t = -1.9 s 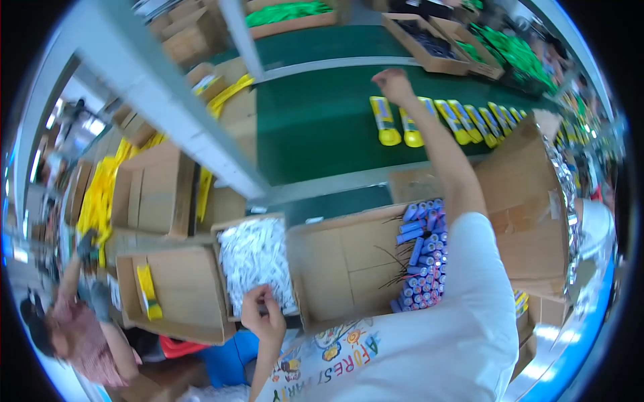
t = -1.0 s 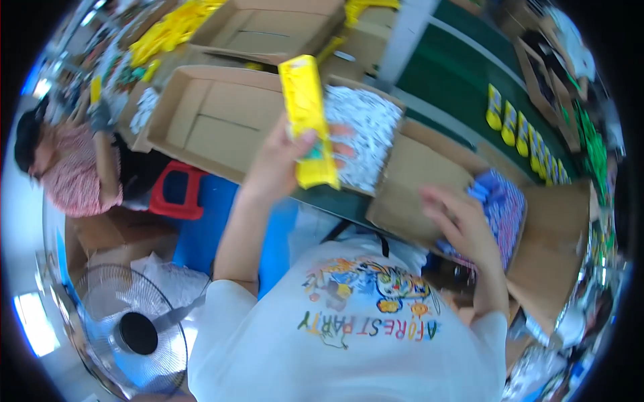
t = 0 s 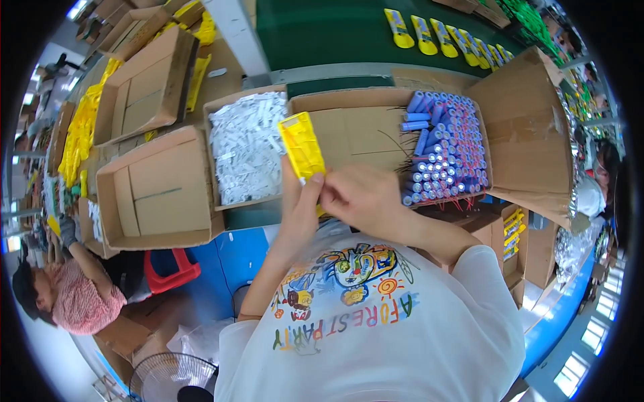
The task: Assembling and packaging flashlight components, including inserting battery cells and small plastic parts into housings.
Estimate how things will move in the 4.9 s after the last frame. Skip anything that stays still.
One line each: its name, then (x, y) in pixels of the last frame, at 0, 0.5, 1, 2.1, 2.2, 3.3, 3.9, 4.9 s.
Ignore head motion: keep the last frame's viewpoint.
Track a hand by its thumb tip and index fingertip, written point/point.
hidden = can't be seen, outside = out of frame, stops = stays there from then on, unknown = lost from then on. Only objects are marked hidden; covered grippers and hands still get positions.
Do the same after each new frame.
yellow flashlight housing with circuit board: (305, 159) (323, 177) (314, 171) (248, 207) (250, 205) (261, 208) (265, 175) (383, 18)
blue battery cell: hidden (380, 95) (318, 136) (230, 202) (233, 200) (253, 199) (259, 148) (383, 7)
small white strip: hidden hidden hidden (262, 143) (261, 145) (259, 157) hidden hidden
left hand: (312, 175)/(307, 150) (337, 189)/(331, 168) (334, 183)/(322, 154) (268, 205)/(253, 178) (269, 205)/(256, 177) (282, 202)/(278, 172) (217, 160)/(256, 159) (380, 10)/(364, 1)
right hand: (326, 185)/(334, 182) (386, 100)/(384, 88) (347, 134)/(344, 130) (268, 140)/(262, 139) (270, 141)/(263, 140) (262, 156)/(263, 139) (357, 177)/(348, 172) (430, 154)/(433, 150)

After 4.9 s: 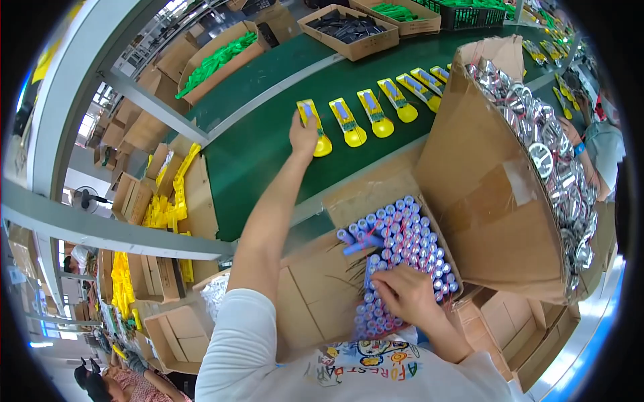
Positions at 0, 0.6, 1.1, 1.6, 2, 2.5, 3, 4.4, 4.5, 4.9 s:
yellow flashlight housing with circuit board: (314, 128) (299, 141) (299, 141) (299, 141) (299, 141) (299, 141) hidden hidden hidden hidden
blue battery cell: (309, 114) (296, 132) hidden hidden hidden hidden hidden hidden hidden hidden
large shallow cardboard tray: (179, 337) (179, 337) (179, 337) (179, 337) (179, 337) (179, 337) (179, 337) (125, 323) (127, 320) (174, 308)
left hand: (312, 115)/(298, 110) (271, 263)/(271, 244) (197, 327)/(193, 318) (158, 340)/(155, 329) (162, 362)/(160, 351) (183, 367)/(181, 352) (177, 334)/(179, 318) (135, 321)/(121, 314) (139, 320)/(124, 313) (126, 315)/(122, 312)
right hand: (379, 282)/(379, 279) (378, 279)/(374, 276) (238, 252)/(216, 213) (182, 153)/(198, 135) (210, 154)/(230, 147) (161, 200)/(177, 173) (195, 230)/(213, 207) (173, 277)/(187, 286) (171, 279)/(184, 290) (226, 268)/(240, 274)

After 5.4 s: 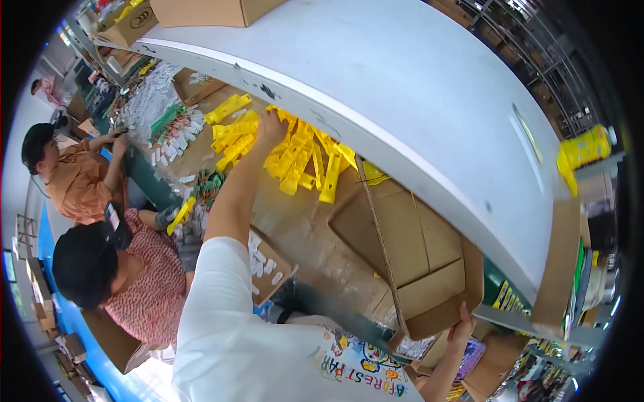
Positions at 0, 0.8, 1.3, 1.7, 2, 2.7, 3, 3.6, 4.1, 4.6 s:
large shallow cardboard tray: (423, 251) (340, 131) (312, 136) (317, 139) stops
shallow cardboard tray: (357, 226) (357, 226) (357, 226) (398, 264) (415, 253) (463, 240) stops
cardboard box full of white plastic parts: (211, 10) (211, 10) (211, 10) (211, 10) (211, 10) (211, 10) (211, 10) (254, 2) (301, 232) (351, 277)
small cardboard box with a few white parts: (265, 265) (265, 265) (265, 265) (265, 265) (265, 265) (265, 265) (265, 265) (265, 265) (258, 258) (253, 254)
pile of yellow flashlight housings: (292, 149) (318, 199) stops
left hand: (284, 120)/(278, 107) (341, 188)/(343, 164) (333, 295)/(334, 280) (278, 237)/(278, 228) (264, 224)/(268, 218) (249, 258)/(238, 247) (247, 239)/(248, 226) outside/(226, 3) (269, 323)/(231, 279) (249, 275)/(251, 274)
right hand: (465, 303)/(462, 297) (435, 150)/(435, 153) (394, 160)/(393, 158) (400, 292)/(405, 282) (428, 300)/(430, 298) (362, 305)/(359, 298) (364, 305)/(368, 302) (343, 286)/(342, 273) (387, 290)/(363, 264) (379, 288)/(378, 279)

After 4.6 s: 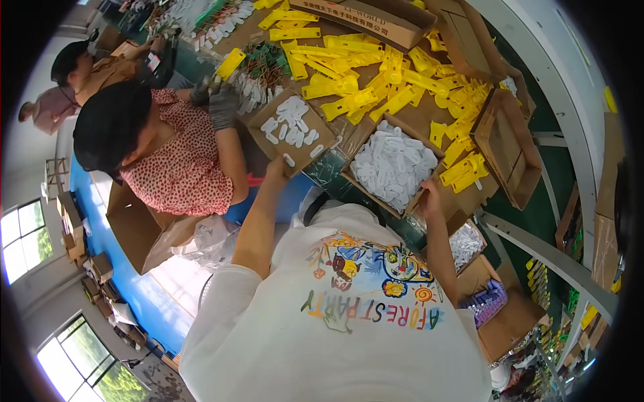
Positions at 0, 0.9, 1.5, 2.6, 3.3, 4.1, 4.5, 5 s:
cardboard box full of white plastic parts: (393, 166) (364, 158) (329, 147) (321, 117) stops
small cardboard box with a few white parts: (292, 132) (291, 96) (319, 94) (431, 198) (458, 225) hidden hidden hidden
yellow flashlight housing: (394, 103) (394, 103) (394, 103) (394, 103) (394, 103) (394, 103) (402, 100) (374, 139)
left hand: (285, 153)/(287, 154) (281, 128)/(285, 115) (301, 116)/(306, 110) (391, 169)/(389, 163) (367, 176)/(372, 165) (386, 171)/(402, 160) (393, 124)/(389, 110) (366, 145)/(365, 144)
right hand: (421, 182)/(421, 174) (392, 163)/(387, 158) (366, 113)/(371, 104) (466, 190)/(467, 179) (480, 194)/(482, 201) unknown

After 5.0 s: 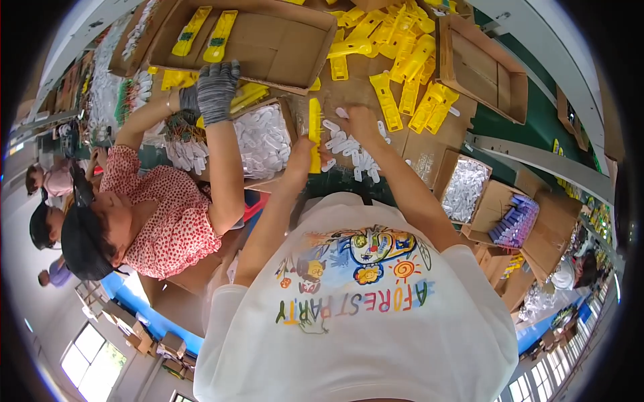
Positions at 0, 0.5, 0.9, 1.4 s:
yellow flashlight housing: (315, 136) (335, 149) (300, 142) (239, 168)
white oval plastic switch: (342, 113) (334, 145) (329, 144) (301, 173)
left hand: (316, 140)/(316, 136) (318, 138)/(338, 145) (308, 132)/(335, 141) (290, 164)/(313, 165)
right hand: (345, 116)/(345, 109) (335, 150)/(338, 154) (327, 149)/(332, 154) (242, 110)/(247, 115)

